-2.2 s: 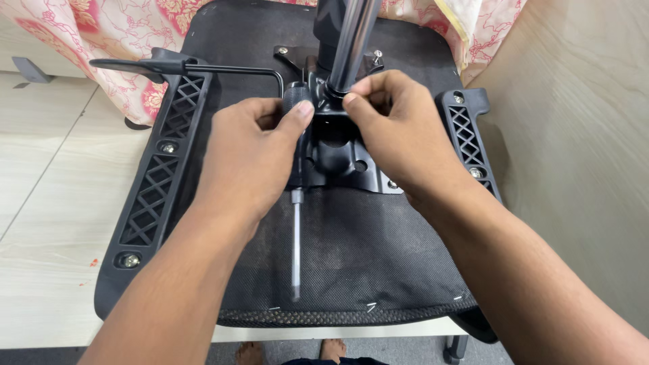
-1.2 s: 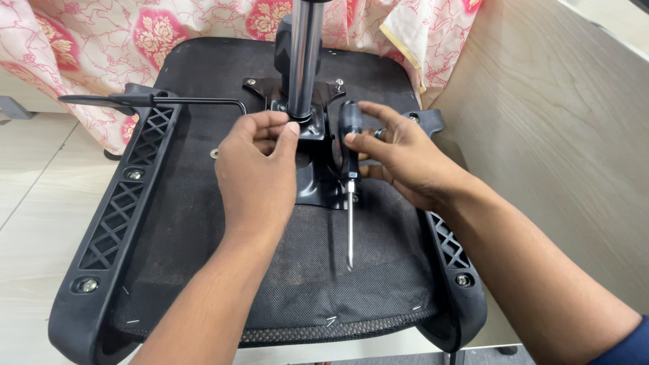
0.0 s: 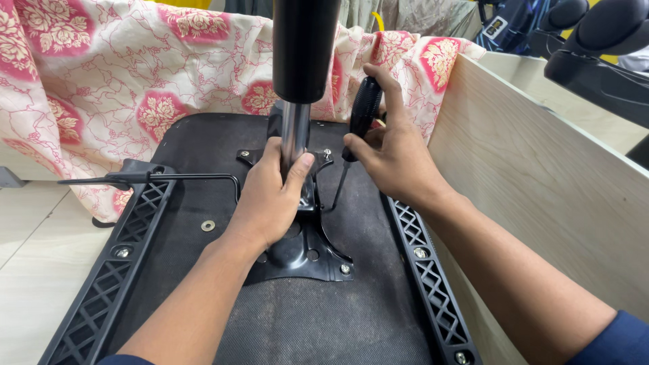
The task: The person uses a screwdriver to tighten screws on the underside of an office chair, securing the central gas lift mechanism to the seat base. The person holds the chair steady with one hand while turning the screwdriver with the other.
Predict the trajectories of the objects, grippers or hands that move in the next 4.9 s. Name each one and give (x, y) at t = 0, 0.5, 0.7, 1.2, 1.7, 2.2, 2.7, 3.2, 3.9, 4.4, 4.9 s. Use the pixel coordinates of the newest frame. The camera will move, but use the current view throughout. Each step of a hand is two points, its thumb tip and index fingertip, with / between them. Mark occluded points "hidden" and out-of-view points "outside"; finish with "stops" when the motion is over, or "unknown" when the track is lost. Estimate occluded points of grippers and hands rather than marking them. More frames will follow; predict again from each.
black-handled screwdriver: (352, 148) (359, 136) (355, 141) (356, 133) (367, 109) (362, 108) (355, 103) (341, 98) (347, 105) (342, 102) (357, 109)
left hand: (309, 156)/(296, 161) (276, 161)/(298, 155) (263, 141)/(284, 144) (262, 150)/(283, 153) (268, 162)/(287, 167) (270, 163)/(287, 168) (267, 161)/(287, 169) (270, 174)/(281, 171) (290, 197)/(283, 159) (298, 184)/(278, 161) (303, 187)/(285, 155)
right hand: (350, 141)/(370, 66) (359, 130)/(392, 60) (355, 132)/(392, 63) (347, 133)/(349, 131) (356, 106)/(358, 105) (352, 106)/(354, 107) (342, 104)/(346, 100) (326, 97)/(345, 101) (337, 101)/(334, 109) (328, 93)/(337, 112) (346, 111)/(349, 104)

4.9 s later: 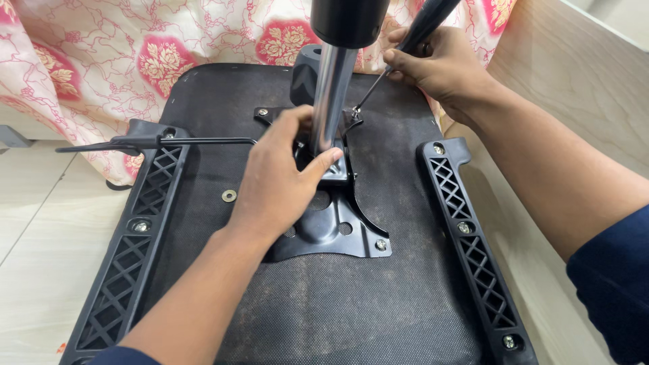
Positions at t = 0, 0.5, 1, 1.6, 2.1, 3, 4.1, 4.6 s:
black-handled screwdriver: (402, 51) (380, 42) (366, 41) (374, 48) (362, 50) (366, 48) (376, 38) (382, 46)
left hand: (342, 151)/(319, 112) (342, 190)/(305, 120) (337, 147)/(308, 99) (330, 131)/(320, 127) (329, 133)/(323, 120) (330, 130)/(322, 116) (331, 134)/(322, 130) (288, 100)/(311, 105)
right hand: (388, 53)/(391, 44) (365, 42)/(366, 34) (352, 63)/(349, 56) (361, 54)/(358, 51) (352, 49)/(347, 50) (361, 44)/(354, 48) (362, 45)/(360, 36) (364, 60)/(366, 55)

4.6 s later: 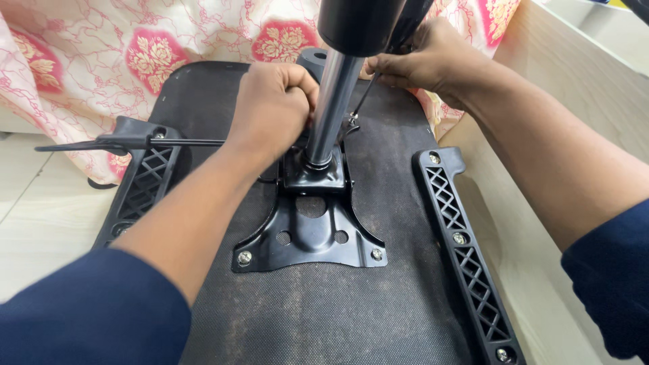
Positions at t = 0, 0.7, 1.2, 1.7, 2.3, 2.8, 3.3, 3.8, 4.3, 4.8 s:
black-handled screwdriver: (389, 53) (400, 63) (399, 59) (393, 45) (394, 52) (389, 64) (394, 62) (396, 60) (406, 57) (403, 57)
left hand: (293, 102)/(316, 108) (283, 68)/(298, 68) (324, 67)/(329, 78) (323, 61)/(330, 76) (285, 109)/(294, 104) (324, 115)/(308, 113) (379, 148)/(372, 132) (360, 98)/(345, 77) (353, 108)/(348, 100) (355, 98)/(352, 92)
right hand: (371, 66)/(373, 60) (382, 74)/(381, 69) (377, 70)/(379, 66) (373, 58)/(372, 57) (373, 64)/(370, 65) (368, 67)/(373, 68) (375, 70)/(379, 68) (382, 67)/(391, 60) (386, 70)/(387, 59) (379, 60)/(387, 62)

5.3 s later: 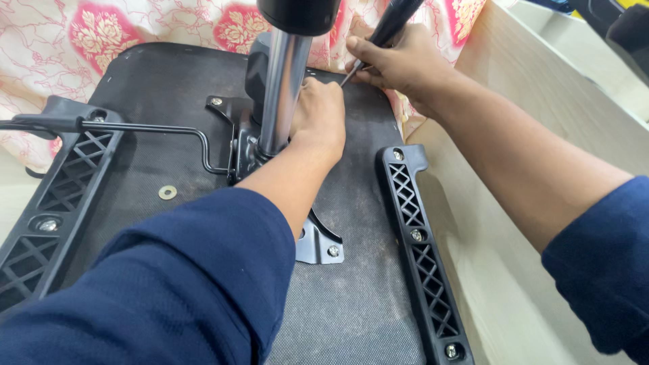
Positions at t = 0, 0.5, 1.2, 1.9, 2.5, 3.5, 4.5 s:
black-handled screwdriver: (371, 48) (373, 54) (370, 44) (364, 50) (359, 60) (383, 64) (382, 56)
left hand: (321, 112)/(323, 102) (320, 109)/(325, 103) (322, 114)/(326, 107) (326, 108)/(329, 106) (328, 113)/(331, 109) stops
right hand: (352, 42)/(356, 60) (351, 48)/(353, 61) (351, 41)/(351, 54) (344, 41)/(348, 49) (343, 60)/(351, 66) (370, 51)/(367, 70) (368, 44)/(364, 58)

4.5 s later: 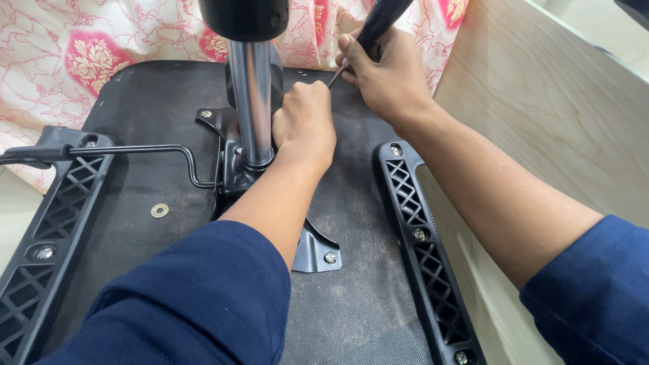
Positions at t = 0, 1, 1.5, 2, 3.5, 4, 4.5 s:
black-handled screwdriver: (359, 48) (350, 50) (349, 49) (344, 47) (334, 49) (333, 51) (342, 49)
left hand: (313, 116)/(318, 110) (311, 113)/(316, 107) (313, 114)/(317, 108) (313, 114)/(317, 108) (315, 100)/(316, 101) (314, 107)/(319, 105) (314, 109)/(321, 105)
right hand: (343, 37)/(342, 51) (337, 36)/(339, 50) (337, 43)/(336, 48) (327, 39)/(339, 43) (320, 45)/(326, 42) (318, 50)/(324, 53) (325, 44)/(330, 48)

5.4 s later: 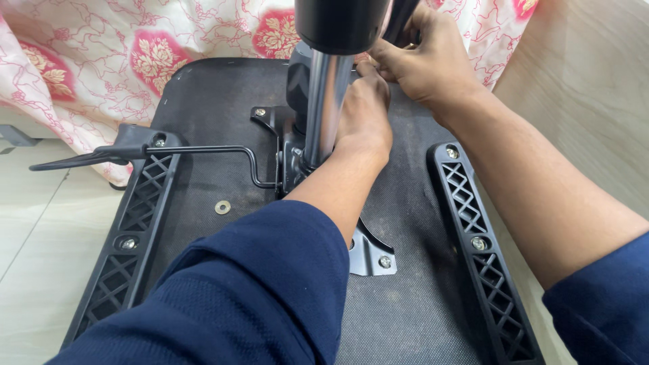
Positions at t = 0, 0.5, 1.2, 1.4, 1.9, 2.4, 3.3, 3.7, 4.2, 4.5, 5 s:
black-handled screwdriver: (389, 39) (399, 44) (391, 47) (387, 45) (388, 51) (396, 39) (381, 37) (376, 38) (385, 34) (383, 40) (391, 42)
left hand: (370, 87)/(361, 76) (376, 118)/(345, 66) (292, 172)/(294, 173) (252, 167)/(262, 147) (250, 137)/(244, 125) (256, 130)/(247, 153) stops
right hand: (366, 38)/(381, 42) (389, 32)/(381, 50) (377, 32)/(379, 30) (381, 44)/(377, 37) (375, 46)/(382, 32) (374, 34)/(383, 36) (363, 30)/(360, 24) (355, 35)/(369, 25) (375, 25)/(377, 21) (368, 37)/(372, 19) (375, 39)/(385, 24)

